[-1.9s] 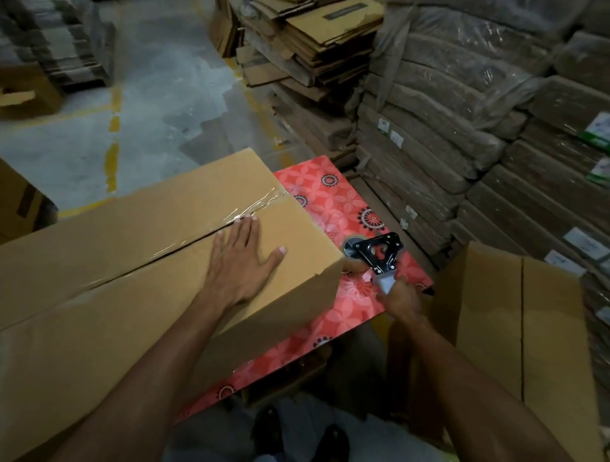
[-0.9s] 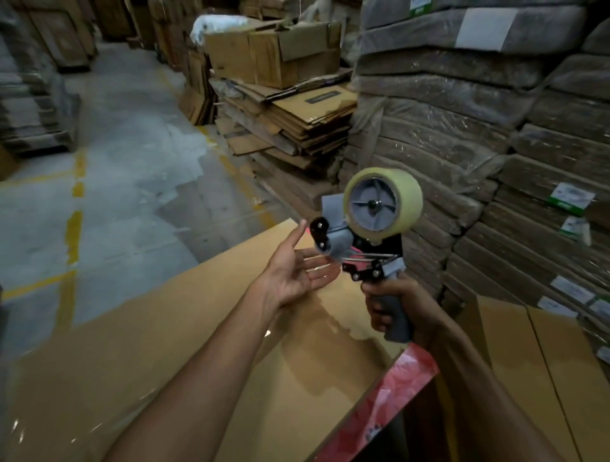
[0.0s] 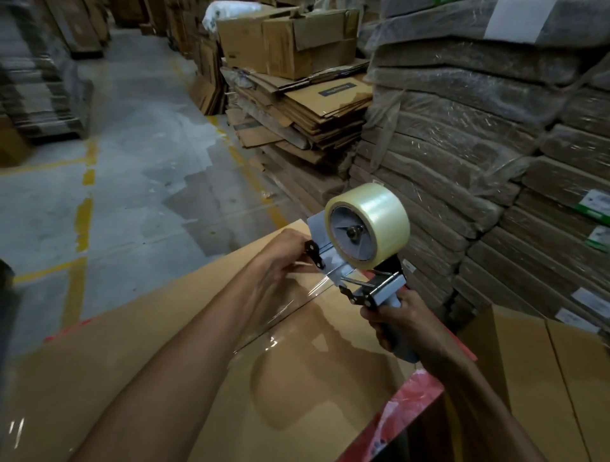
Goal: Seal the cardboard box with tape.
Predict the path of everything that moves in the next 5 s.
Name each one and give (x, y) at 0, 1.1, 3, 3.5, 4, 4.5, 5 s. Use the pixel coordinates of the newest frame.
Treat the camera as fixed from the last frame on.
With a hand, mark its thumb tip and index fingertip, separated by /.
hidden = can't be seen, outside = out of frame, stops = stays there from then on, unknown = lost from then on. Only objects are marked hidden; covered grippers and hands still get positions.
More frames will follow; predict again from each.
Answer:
tape dispenser gun with clear tape roll: (360, 257) (350, 243) hidden hidden (487, 379) (474, 383) (437, 330)
left hand: (307, 251)/(316, 253) (298, 218)/(296, 226) unknown
right hand: (360, 314)/(360, 304) (358, 288)/(363, 287) unknown

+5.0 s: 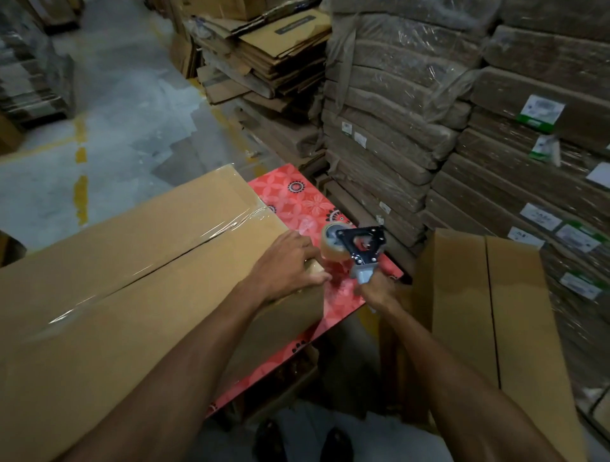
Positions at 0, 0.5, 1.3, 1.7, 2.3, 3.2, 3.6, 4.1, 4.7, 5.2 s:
wide brown cardboard box: (138, 291) (138, 291) (138, 291) (138, 291) (138, 291) (138, 291) (138, 291) (125, 304) (146, 300) (135, 269)
left hand: (331, 272)/(320, 263) (289, 221)/(282, 205) (223, 169)/(228, 166) (231, 187)/(238, 169) (244, 197)/(245, 176) (268, 237)/(270, 212) (270, 238)/(266, 212) (213, 273)/(207, 241) (13, 302)/outside outside
right hand: (354, 291)/(358, 283) (335, 218)/(336, 223) (216, 187)/(228, 166) (230, 198)/(238, 177) (249, 225)/(258, 200) (268, 252)/(274, 221) (292, 291)/(324, 259) (273, 288)/(322, 279) (72, 411)/(184, 360) (120, 334)/(208, 278)

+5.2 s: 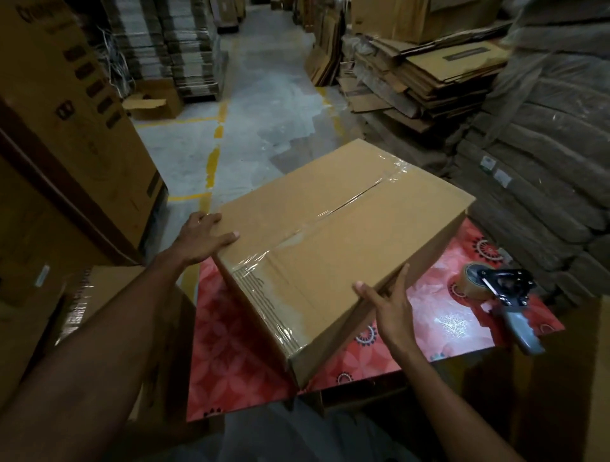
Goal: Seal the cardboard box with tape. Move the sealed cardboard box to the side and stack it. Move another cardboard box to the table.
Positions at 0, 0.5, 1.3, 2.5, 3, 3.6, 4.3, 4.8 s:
wide brown cardboard box: (334, 233) (345, 241) (1, 266) (96, 296) stops
narrow brown cardboard box: (572, 391) (572, 391) (572, 391) (572, 391) (572, 391) (607, 418) outside outside
left hand: (239, 232)/(220, 219) (259, 262)/(243, 249) outside (170, 332)/(164, 323) (605, 421)/(599, 408) outside outside outside
right hand: (353, 280)/(406, 261) (394, 311)/(416, 287) (109, 333)/(119, 273) (206, 306)/(206, 296) outside outside outside outside

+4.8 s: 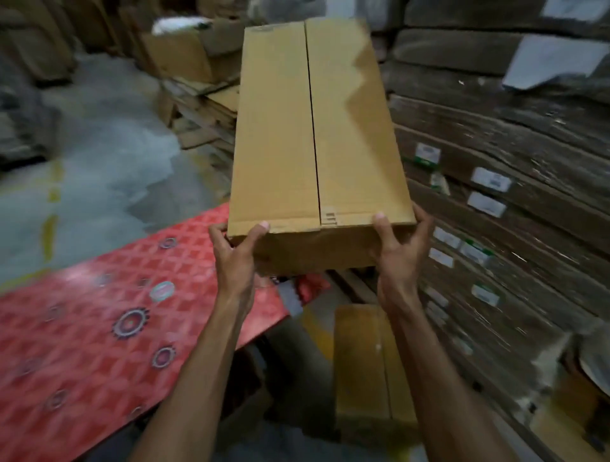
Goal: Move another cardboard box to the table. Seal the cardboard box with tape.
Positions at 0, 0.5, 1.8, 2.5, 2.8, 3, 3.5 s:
tape dispenser gun with clear tape roll: (285, 289) (285, 289) (252, 227) (128, 181) (124, 186) (112, 183) (117, 189)
narrow brown cardboard box: (316, 148) (105, 238) (167, 268) (213, 272) stops
left hand: (266, 225)/(240, 225) (50, 322)/(20, 336) (125, 265)/(94, 252) (116, 201)/(121, 207) (111, 202)/(121, 207) (118, 214)/(120, 210) (117, 216)/(106, 212)
right hand: (379, 213)/(407, 204) (167, 273)/(188, 259) (260, 245)/(261, 250) (139, 225)/(140, 218) (134, 228)/(134, 222) (128, 225)/(117, 218) (125, 228)/(125, 226)

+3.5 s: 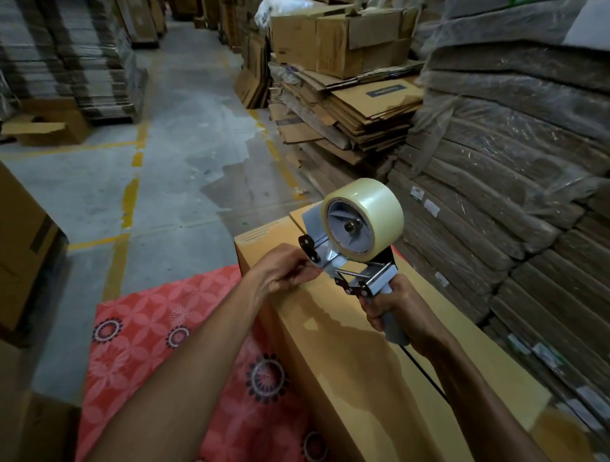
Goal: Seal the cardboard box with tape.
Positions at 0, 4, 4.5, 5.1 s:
tape dispenser gun with clear tape roll: (355, 250) (380, 313) (394, 338) (411, 369)
left hand: (311, 265)/(310, 263) (310, 238)/(289, 219) (349, 304)/(327, 261) (337, 273)/(312, 250)
right hand: (367, 314)/(359, 306) (404, 378)/(412, 393) unknown

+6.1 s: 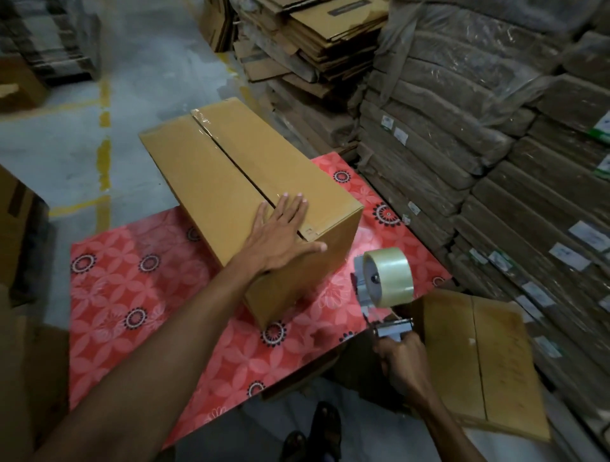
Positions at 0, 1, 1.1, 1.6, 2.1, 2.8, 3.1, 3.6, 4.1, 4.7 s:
tape dispenser gun with clear tape roll: (386, 297) (404, 245) stops
left hand: (325, 242)/(305, 197) (293, 215)/(275, 192) (268, 205)/(255, 184) (223, 181)/(209, 166) (204, 145)/(204, 129) (221, 164)/(223, 146) (222, 166)/(223, 148) (255, 202)/(258, 179) (266, 217)/(270, 195) (260, 210)/(244, 184)
right hand: (377, 353)/(387, 358) (355, 210)/(349, 213) (292, 211)/(287, 207) (292, 245)/(295, 250) (209, 155)/(208, 138) (222, 181)/(228, 166) (244, 211)/(250, 192) (261, 234)/(266, 211) (268, 232)/(270, 210) (293, 268)/(317, 238)

